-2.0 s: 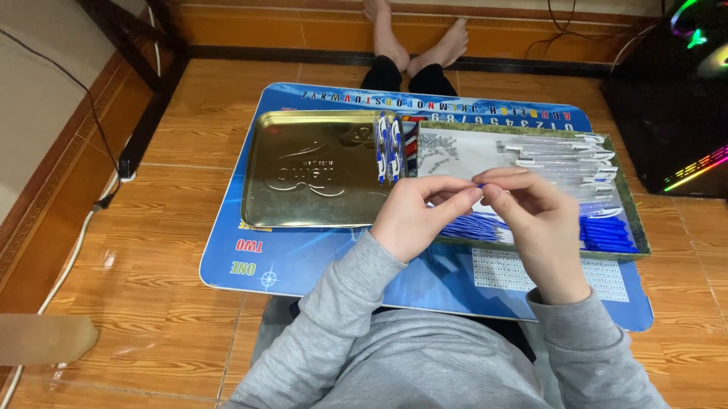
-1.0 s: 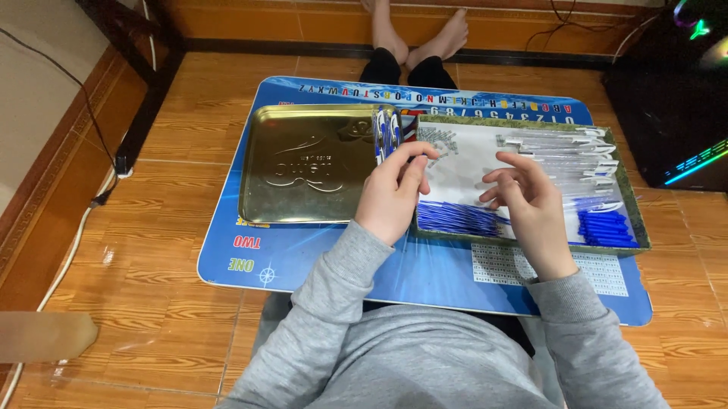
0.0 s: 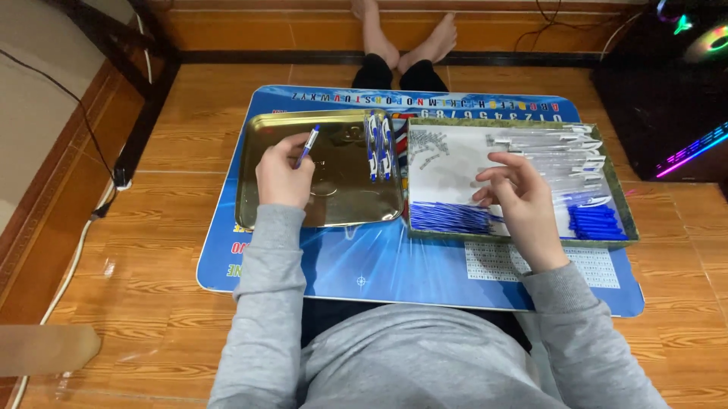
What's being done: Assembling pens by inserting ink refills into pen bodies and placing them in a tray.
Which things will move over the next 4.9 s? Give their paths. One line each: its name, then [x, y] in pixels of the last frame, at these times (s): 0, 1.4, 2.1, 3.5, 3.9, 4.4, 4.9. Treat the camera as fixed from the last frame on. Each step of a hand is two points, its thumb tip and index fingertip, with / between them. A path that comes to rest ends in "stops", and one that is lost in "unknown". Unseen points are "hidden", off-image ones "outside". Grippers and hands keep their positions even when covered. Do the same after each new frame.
blue and white pen: [307, 148] [361, 144] [360, 140] hidden hidden hidden hidden
clear pen barrel with white clip: hidden hidden hidden [417, 126] [375, 151] [380, 167] [378, 136]
left hand: [308, 163]/[310, 138] [366, 153]/[367, 142] [369, 161]/[369, 143] [404, 147]/[399, 130] [361, 121]/[379, 129] [368, 124]/[385, 132] [387, 134]/[390, 122]
right hand: [499, 179]/[490, 156] [508, 166]/[502, 155] [510, 187]/[507, 174] [485, 121]/[472, 115] [409, 163]/[405, 152] [414, 160]/[414, 154] [426, 148]/[423, 140]

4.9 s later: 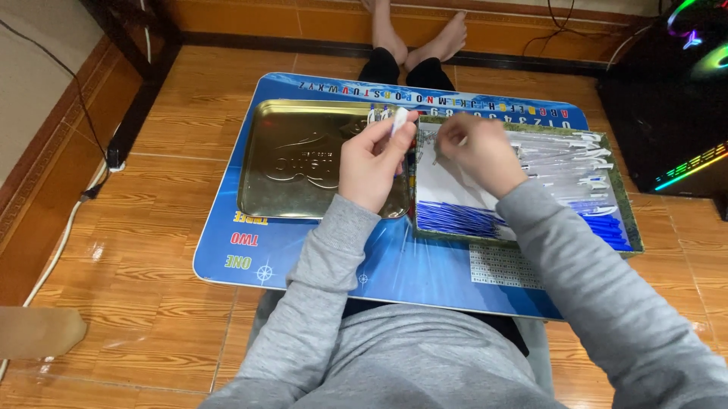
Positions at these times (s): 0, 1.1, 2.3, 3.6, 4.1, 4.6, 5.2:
clear pen barrel with white clip: [399, 127] hidden hidden [427, 167] [440, 169] stops
thin blue ink refill: hidden hidden [442, 208] [504, 141] [453, 161] hidden hidden
left hand: [409, 125]/[412, 114] [435, 141]/[440, 134] [438, 150]/[441, 138] [451, 165]/[451, 162] [458, 176]/[461, 158] stops
right hand: [443, 144]/[440, 135] [450, 130]/[441, 123] [445, 217]/[445, 214] [570, 108]/[565, 118] [500, 177]/[493, 164] [559, 235]/[564, 233] [596, 226]/[594, 220]

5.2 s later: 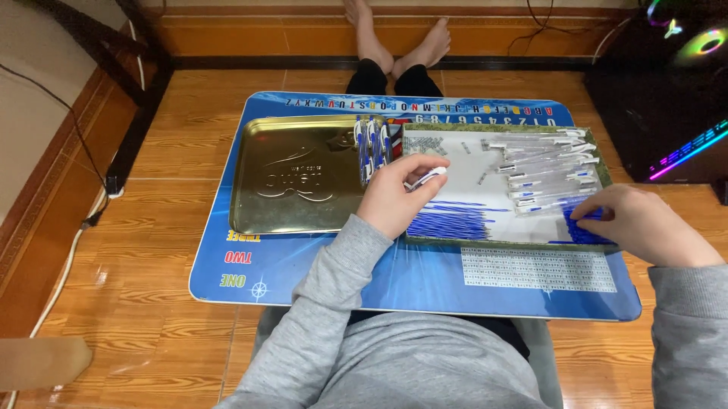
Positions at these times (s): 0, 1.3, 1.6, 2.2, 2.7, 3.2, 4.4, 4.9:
clear pen barrel with white clip: [424, 178] [451, 170] [451, 173] [451, 175] [393, 147] [310, 133] [294, 160] [328, 154]
blue pen plunger: [582, 216] [493, 147] [486, 156] [470, 161] hidden hidden hidden hidden
left hand: [441, 183]/[446, 167] [466, 172]/[469, 162] [468, 176]/[470, 166] [470, 179]/[467, 159] [392, 149]/[404, 131] [309, 130]/[313, 115] [289, 169]/[284, 165] [332, 172]/[322, 170]
right hand: [584, 229]/[582, 223] [518, 148]/[520, 129] [507, 153]/[513, 143] [498, 165]/[483, 152] [515, 176]/[500, 176] [512, 177]/[496, 180] [529, 173]/[508, 173] [526, 175]/[509, 176]

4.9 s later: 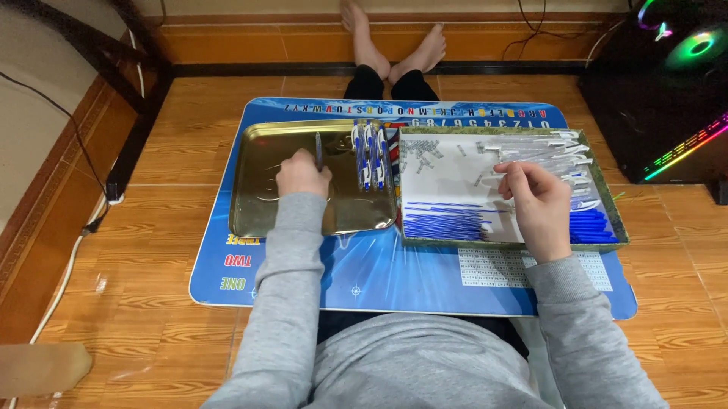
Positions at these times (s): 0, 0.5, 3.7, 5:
clear pen barrel with white clip: [318, 153] [330, 148] [351, 156] hidden
left hand: [323, 171]/[313, 169] [335, 165]/[329, 167] [339, 155]/[333, 140] [415, 154]/[416, 132]

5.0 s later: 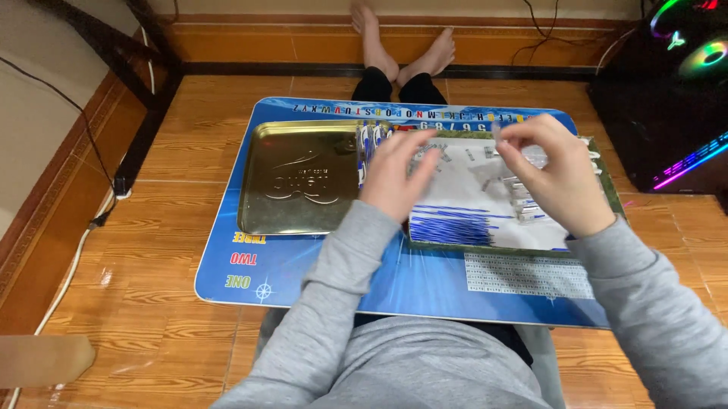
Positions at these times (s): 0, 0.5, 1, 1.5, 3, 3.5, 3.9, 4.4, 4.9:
clear pen barrel with white clip: [499, 136] [442, 132] [403, 143] [406, 167] hidden hidden hidden hidden hidden
left hand: [428, 155]/[430, 133] [421, 148]/[417, 130] [401, 125]/[402, 119] [404, 130]/[405, 124] [427, 150]/[433, 142] [432, 153]/[438, 151] [435, 152]/[437, 146] [427, 151]/[429, 143] [435, 159]/[434, 149]
right hand: [502, 151]/[503, 140] [456, 141]/[453, 121] [437, 171]/[434, 160] [442, 164]/[445, 161] [446, 153]/[439, 142] [442, 147]/[437, 136] [444, 140]/[432, 139] [452, 233]/[445, 228] [455, 228]/[454, 224]

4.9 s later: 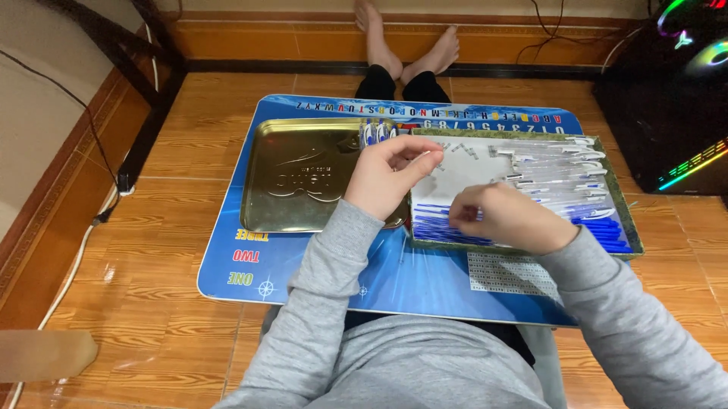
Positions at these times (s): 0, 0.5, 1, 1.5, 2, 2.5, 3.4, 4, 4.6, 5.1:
clear pen barrel with white clip: hidden [420, 172] [420, 169] [426, 178] [424, 172] [425, 164] [425, 171] [427, 172] [456, 187] [459, 188]
thin blue ink refill: [457, 223] [484, 168] [470, 176] [517, 141] [511, 146] hidden hidden hidden hidden hidden
blue pen plunger: hidden hidden hidden hidden hidden hidden hidden [593, 225] [507, 179] [504, 175]
left hand: [438, 157]/[437, 147] [442, 176]/[439, 172] [444, 172]/[442, 168] [453, 181]/[453, 179] [450, 175]/[450, 171] [448, 168]/[446, 159] [450, 173]/[446, 166] [451, 173]/[448, 166] [476, 186]/[479, 184] [476, 189]/[478, 187]
right hand: [457, 227]/[457, 223] [497, 176]/[493, 167] [492, 191]/[484, 188] [512, 148]/[503, 146] [503, 151]/[487, 155] [538, 231]/[542, 230] [584, 248]/[586, 243] [607, 226]/[607, 233] [540, 161]/[532, 164] [529, 162]/[523, 163]

